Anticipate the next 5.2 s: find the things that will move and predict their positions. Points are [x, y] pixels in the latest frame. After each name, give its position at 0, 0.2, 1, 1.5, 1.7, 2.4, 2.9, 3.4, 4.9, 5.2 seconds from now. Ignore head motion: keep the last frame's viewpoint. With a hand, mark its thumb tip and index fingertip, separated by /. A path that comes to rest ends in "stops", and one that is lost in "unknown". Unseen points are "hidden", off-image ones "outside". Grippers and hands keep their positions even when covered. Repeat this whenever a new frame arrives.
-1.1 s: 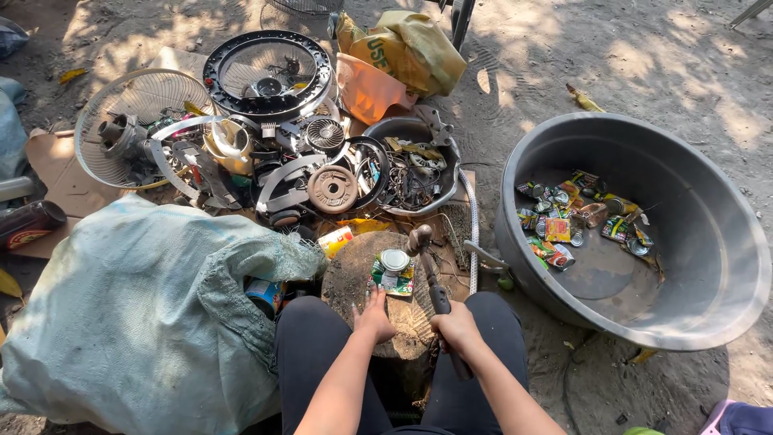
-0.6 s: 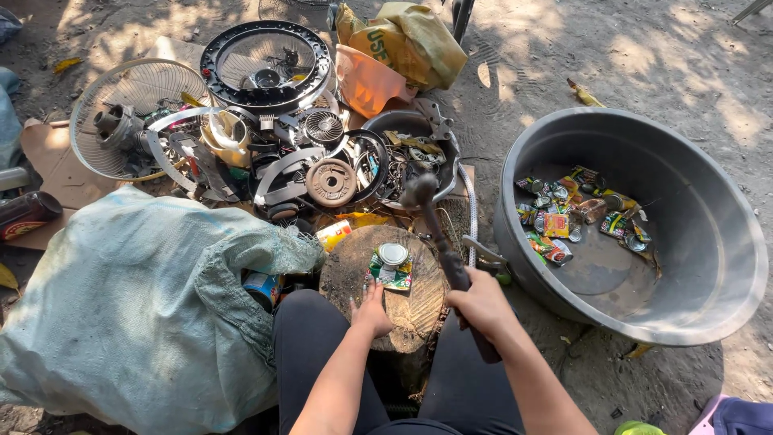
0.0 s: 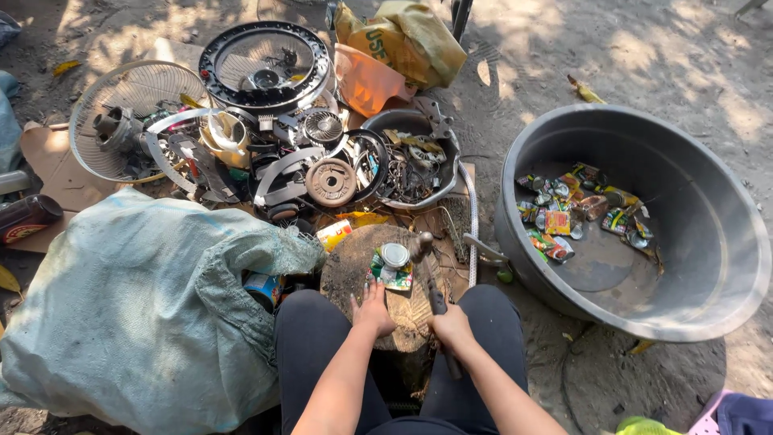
ball-peen hammer with dark handle: [437, 300] [442, 303] [465, 244] [427, 298] [439, 297] [449, 256] [445, 281] [446, 285] [463, 242] [426, 299]
right hand: [432, 326]/[435, 323] [441, 331]/[444, 327] [453, 278]/[455, 279] [426, 327]/[429, 324] [438, 325]/[438, 321] [447, 295]/[447, 282] [443, 313]/[441, 305] [445, 316]/[443, 311] [455, 288]/[453, 277] [429, 325]/[430, 322]

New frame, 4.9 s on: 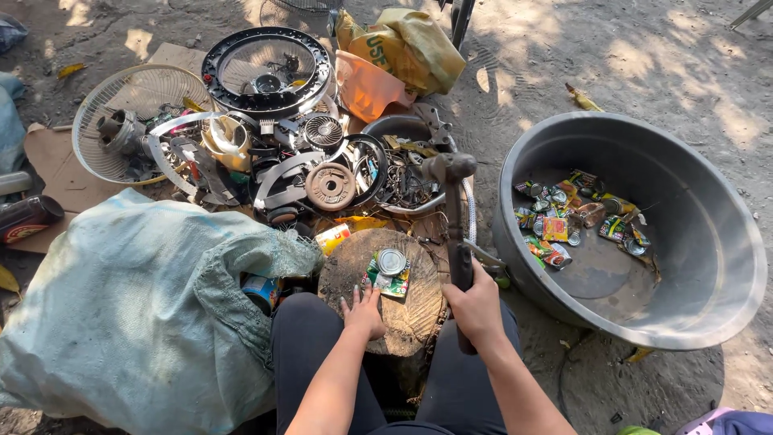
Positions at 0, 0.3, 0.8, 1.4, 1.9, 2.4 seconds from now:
ball-peen hammer with dark handle: [458, 245] [422, 302] [442, 314] [439, 275] [449, 306] [447, 309]
left hand: [374, 327]/[375, 287] [375, 327]/[375, 288] [370, 324]/[376, 287] [374, 323]/[376, 285] [380, 315]/[372, 284] [403, 308]/[406, 288]
right hand: [450, 290]/[448, 280] [425, 328]/[426, 325] [440, 342]/[443, 337] [430, 305]/[432, 299] [444, 330]/[446, 326] [444, 334]/[444, 331]

